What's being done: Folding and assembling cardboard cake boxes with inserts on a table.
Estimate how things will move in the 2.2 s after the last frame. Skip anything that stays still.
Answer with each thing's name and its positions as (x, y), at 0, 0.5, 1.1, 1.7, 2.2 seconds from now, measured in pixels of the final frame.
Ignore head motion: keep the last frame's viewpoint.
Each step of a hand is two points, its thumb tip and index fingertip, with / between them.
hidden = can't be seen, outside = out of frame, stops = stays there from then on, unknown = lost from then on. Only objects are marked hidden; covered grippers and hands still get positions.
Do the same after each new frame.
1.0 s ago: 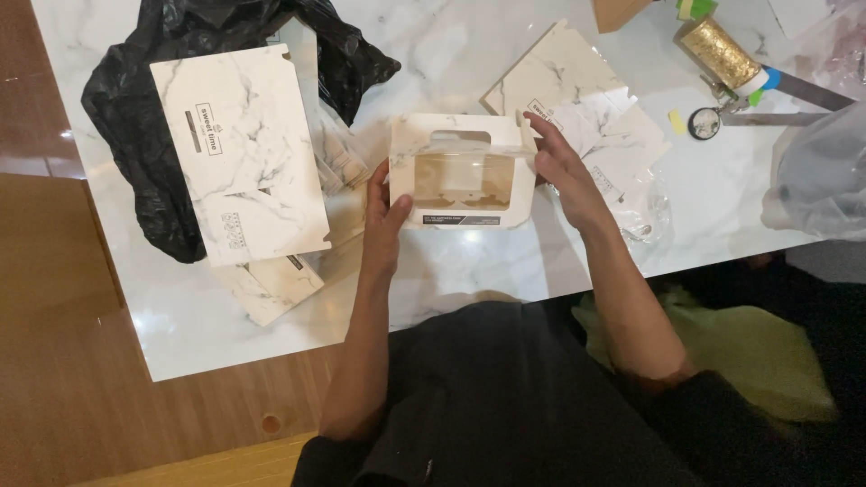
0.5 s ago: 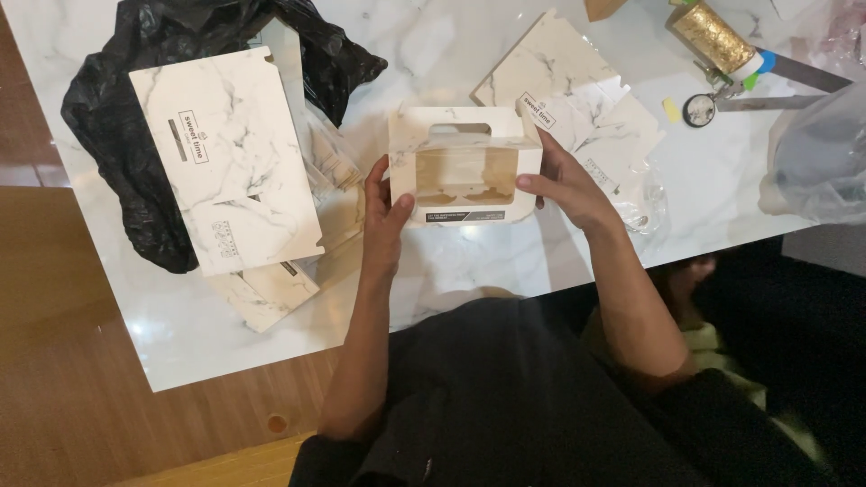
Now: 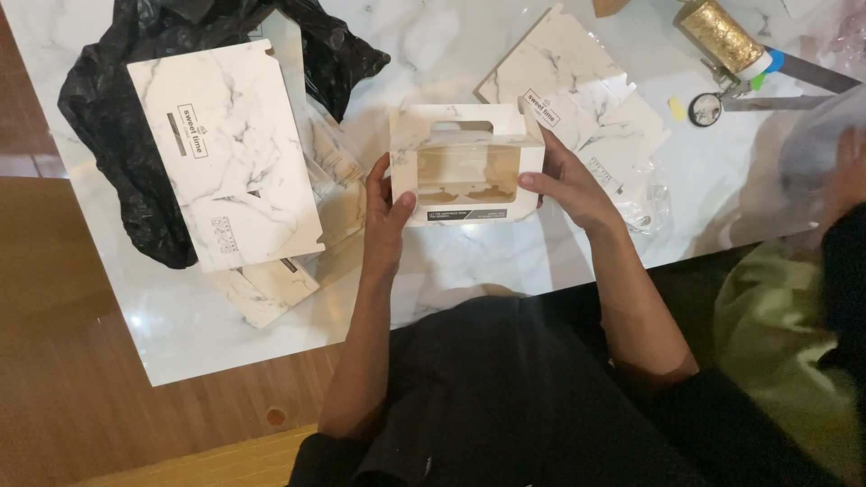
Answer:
right hand: (521, 181)/(521, 120) (520, 182)/(519, 127) (521, 182)/(518, 137) (519, 182)/(517, 138) (522, 185)/(521, 143)

